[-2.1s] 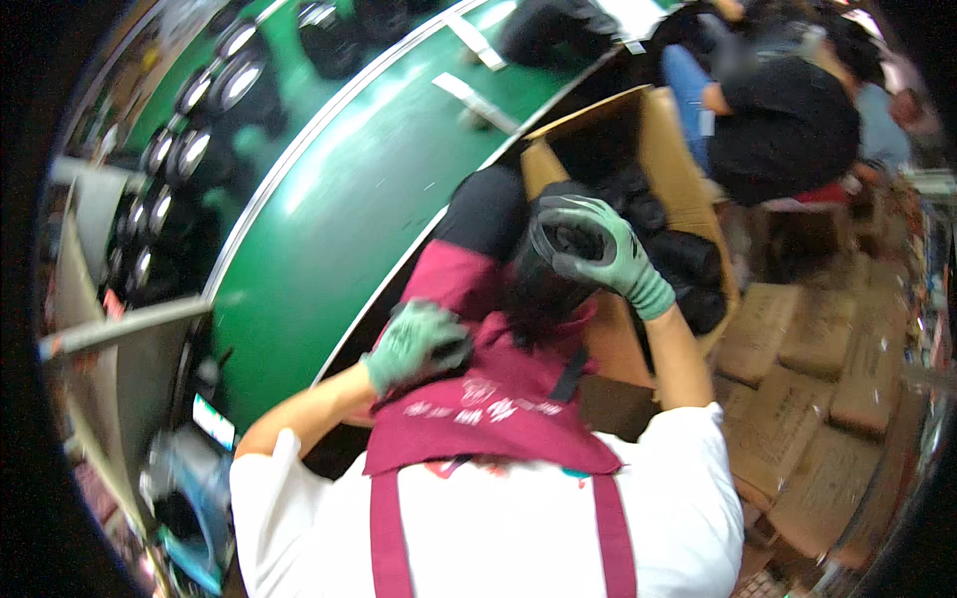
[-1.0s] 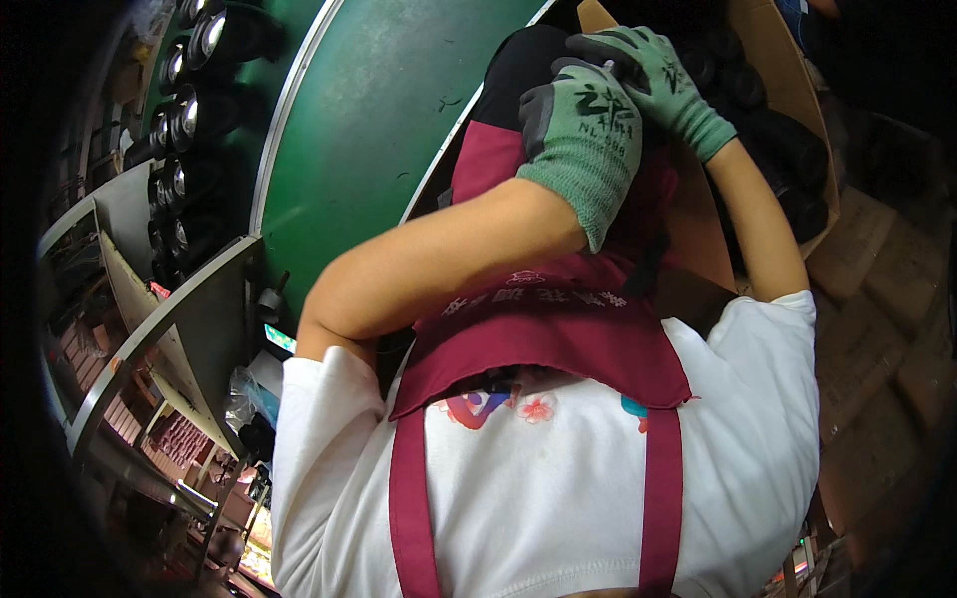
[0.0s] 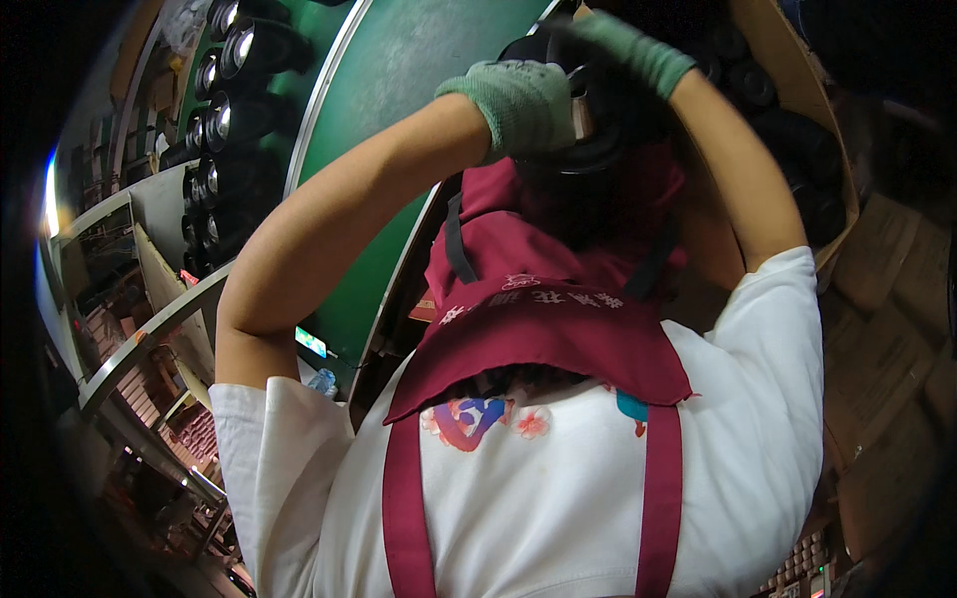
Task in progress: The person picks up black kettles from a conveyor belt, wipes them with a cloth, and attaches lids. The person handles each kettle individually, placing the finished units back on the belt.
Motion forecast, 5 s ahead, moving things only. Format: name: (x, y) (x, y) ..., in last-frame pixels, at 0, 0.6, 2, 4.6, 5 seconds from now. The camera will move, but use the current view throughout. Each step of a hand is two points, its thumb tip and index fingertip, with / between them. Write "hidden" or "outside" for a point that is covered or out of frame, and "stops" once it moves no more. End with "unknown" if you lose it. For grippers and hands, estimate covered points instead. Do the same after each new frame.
black kettle: (580, 176) (580, 176) (525, 183) outside outside
metal T-handle wrench: (577, 102) (572, 118) outside outside outside
stack of black round lids: hidden hidden hidden (739, 175) (754, 158)
black round lid: hidden hidden hidden (739, 169) (764, 167)
left hand: (565, 118)/(537, 97) (533, 121)/(566, 99) (522, 253)/(514, 167) (741, 153)/(698, 106) (767, 154)/(727, 94)
right hand: (541, 40)/(545, 49) (611, 153)/(609, 169) (477, 6)/(503, 25) (741, 126)/(727, 126) (772, 127)/(762, 124)

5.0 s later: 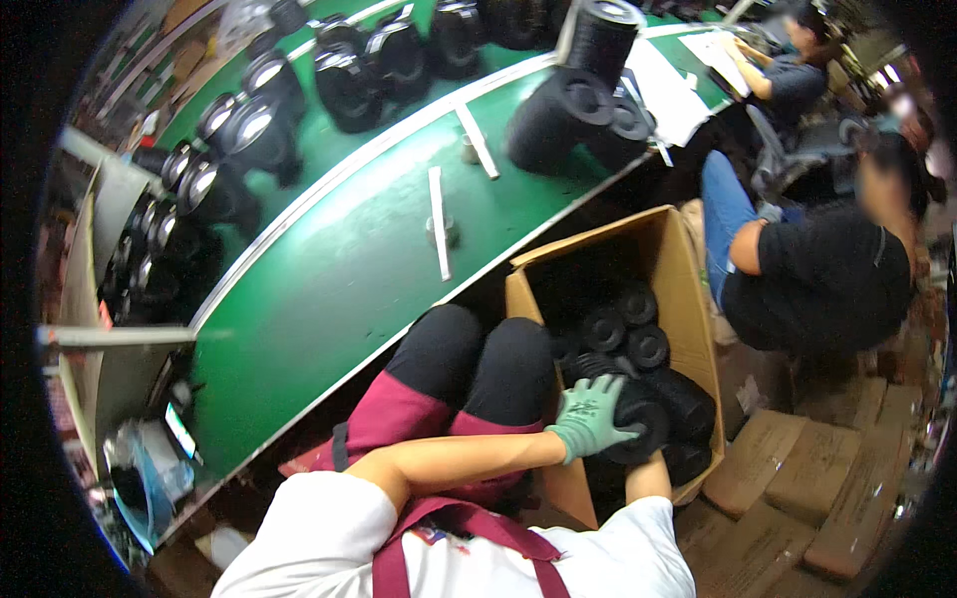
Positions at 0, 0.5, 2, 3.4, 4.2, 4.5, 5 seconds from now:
black kettle: (262, 138) (262, 138) (232, 285) (305, 372) (324, 403) (331, 411) (352, 426)
stack of black round lids: (628, 419) (408, 314) (355, 219) stops
black round lid: (634, 428) (398, 342) (313, 191) (354, 171) (335, 430) (374, 440) (402, 471)
left hand: (634, 434)/(617, 377) (358, 363)/(332, 265) (198, 345)/(200, 331) (275, 404)/(287, 371) (300, 422)/(306, 382) (271, 400)/(287, 374) (292, 410)/(305, 389)
right hand: (656, 386)/(649, 380) (480, 262)/(468, 250) (235, 339)/(204, 308) (337, 201)/(330, 137) (341, 450)/(352, 370) (373, 466)/(383, 376) (401, 470)/(416, 370)

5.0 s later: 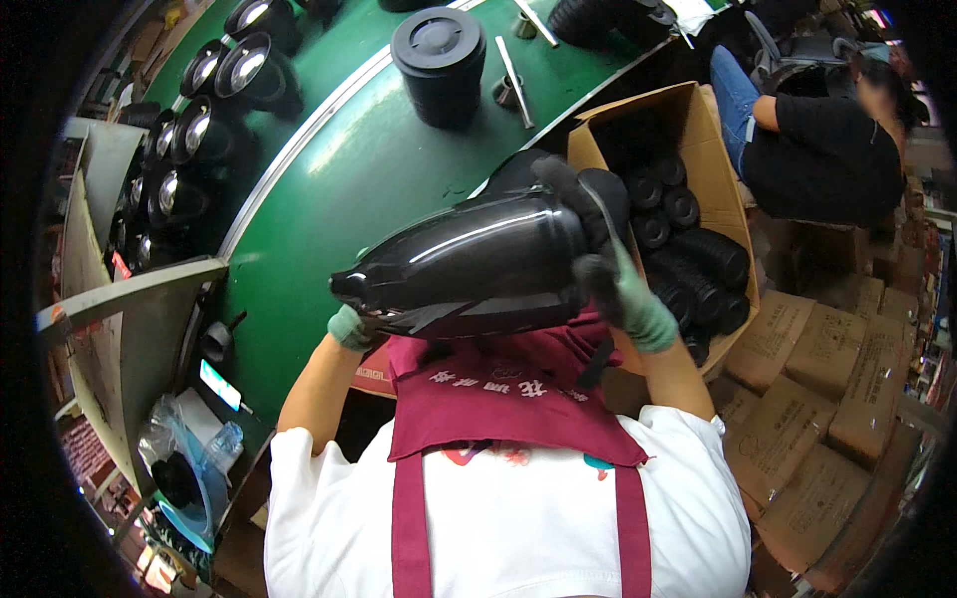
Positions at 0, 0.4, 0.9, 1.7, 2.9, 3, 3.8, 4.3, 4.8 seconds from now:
black kettle: (467, 269) (460, 272) (482, 283) (487, 281) (571, 304) (599, 274) (551, 280) stops
metal T-handle wrench: (511, 85) (511, 85) (511, 85) (511, 85) (511, 85) (511, 85) (527, 96) (586, 226) (569, 236)
black round lid: (586, 251) (578, 248) (580, 262) (597, 279) (683, 247) (687, 245) (550, 251) (585, 264) (585, 264)
left hand: (382, 282)/(392, 257) (402, 266)/(409, 229) (418, 276)/(427, 220) (410, 265)/(425, 236) (554, 377)/(551, 333) (516, 359)/(524, 315) (522, 307)/(529, 229) (575, 232)/(550, 219) (551, 240)/(547, 216)
right hand: (588, 248)/(565, 167) (575, 224)/(543, 188) (560, 239)/(540, 205) (583, 274)/(576, 204) (611, 263)/(630, 223) (645, 245)/(653, 199) (539, 112)/(540, 102) (592, 231)/(580, 194) (607, 179)/(605, 176)

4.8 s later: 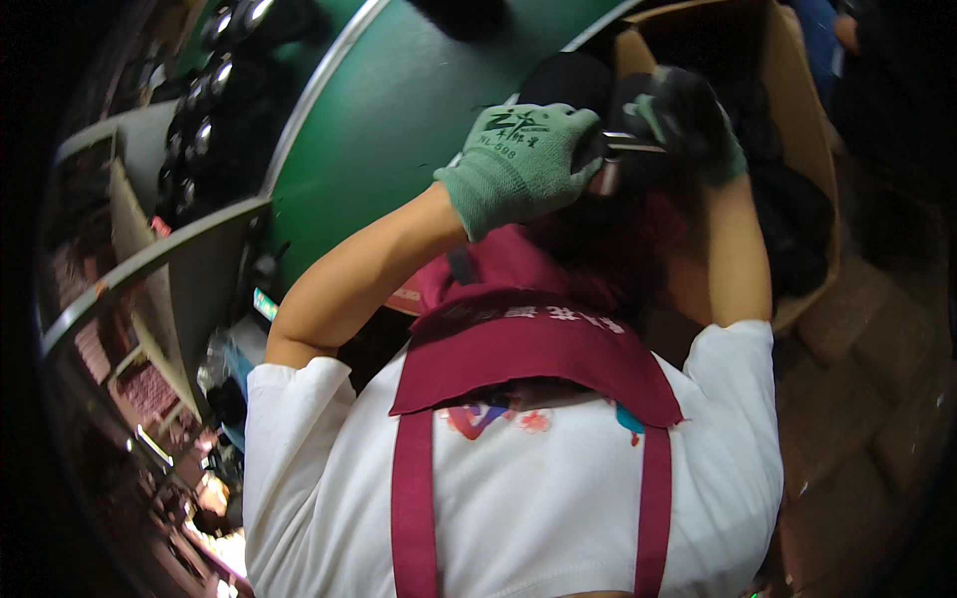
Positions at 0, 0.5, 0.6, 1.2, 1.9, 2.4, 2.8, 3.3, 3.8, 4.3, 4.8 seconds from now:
black kettle: (595, 214) (595, 214) (595, 214) (595, 214) (595, 214) (595, 214) (574, 190) (258, 76) outside outside outside
black kettle: hidden hidden hidden hidden hidden hidden outside outside outside hidden (148, 88)
metal T-handle wrench: (610, 149) (595, 158) (611, 167) (533, 134) (541, 139) (589, 105) outside stops
black round lid: (601, 182) (601, 182) (601, 182) (601, 182) (601, 182) (601, 182) (562, 161) hidden hidden hidden hidden
left hand: (587, 153)/(586, 125) (655, 65)/(654, 32) (627, 44)/outside (583, 135)/(554, 139) (516, 150)/(540, 111) (545, 105)/(556, 44) (570, 247)/(585, 158) (242, 104)/(302, 53) outside outside (211, 156)/(202, 128)
right hand: (663, 86)/(661, 82) (544, 258)/(532, 216) (659, 104)/(662, 71) (510, 78)/(503, 55) (558, 114)/(578, 106) (630, 108)/(646, 100) (574, 8)/outside (384, 90)/outside outside outside (356, 140)/(273, 108)

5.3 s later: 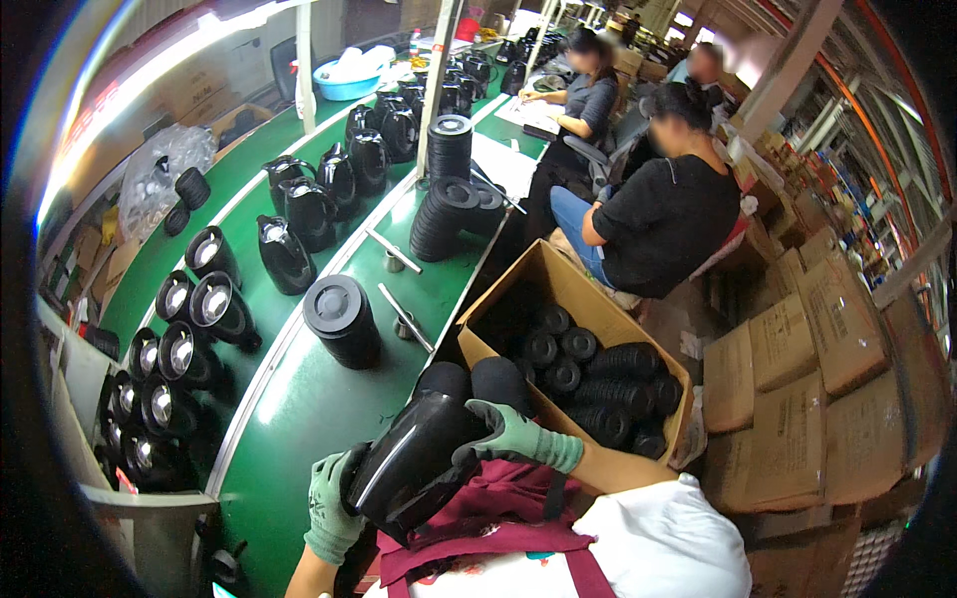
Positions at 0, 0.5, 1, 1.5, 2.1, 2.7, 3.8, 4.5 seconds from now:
black kettle: (419, 460) (392, 506) (326, 490) (365, 470) (384, 469) (401, 486) (409, 460) (399, 470)
black round lid: (333, 303) (333, 303) (328, 294) (425, 425) (453, 420) (494, 412) (498, 382) (468, 429)
left hand: (378, 501)/(355, 453) (362, 510)/(359, 481) (348, 519)/(336, 486) (343, 509)/(345, 481) (359, 500)/(359, 470) (367, 504)/(350, 467) (364, 481)/(364, 461) (354, 481)/(343, 443)
right hand: (466, 446)/(455, 405) (456, 467)/(440, 451) (315, 323)/(305, 271) (428, 444)/(400, 385) (452, 428)/(431, 387) (488, 412)/(469, 388) (483, 419)/(465, 407) (468, 420)/(440, 389)

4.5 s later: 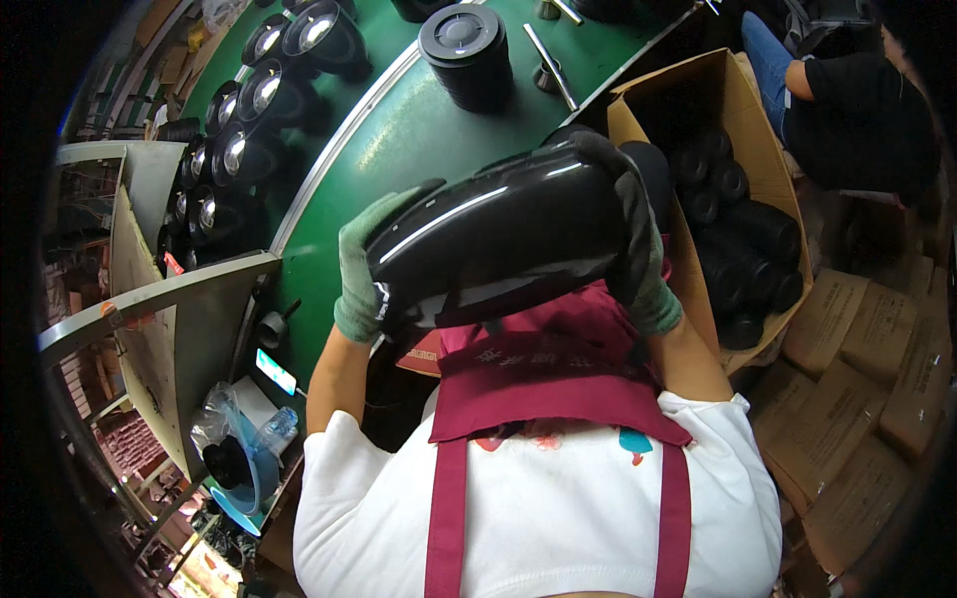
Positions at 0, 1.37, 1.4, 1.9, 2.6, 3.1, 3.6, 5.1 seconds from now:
black kettle: (496, 242) (593, 241) (607, 246) (607, 246) (607, 246) (607, 246) (607, 246) outside
metal T-handle wrench: (549, 70) (579, 92) (594, 110) (623, 199) (598, 204) (551, 193) (556, 185) (541, 71)
black round lid: (622, 214) (597, 202) (610, 213) (610, 213) (610, 213) (610, 213) (610, 213) hidden
left hand: (431, 243)/(433, 191) (564, 204)/(559, 151) (556, 190)/(555, 138) (612, 193)/(608, 173) (627, 136)/(627, 108) (590, 185)/(582, 189) (547, 200)/(556, 163) outside
right hand: (619, 203)/(590, 148) (604, 110)/(593, 101) (625, 127)/(609, 115) (641, 217)/(631, 172) (568, 238)/(565, 214) (540, 127)/(541, 126) (565, 157)/(581, 160) outside

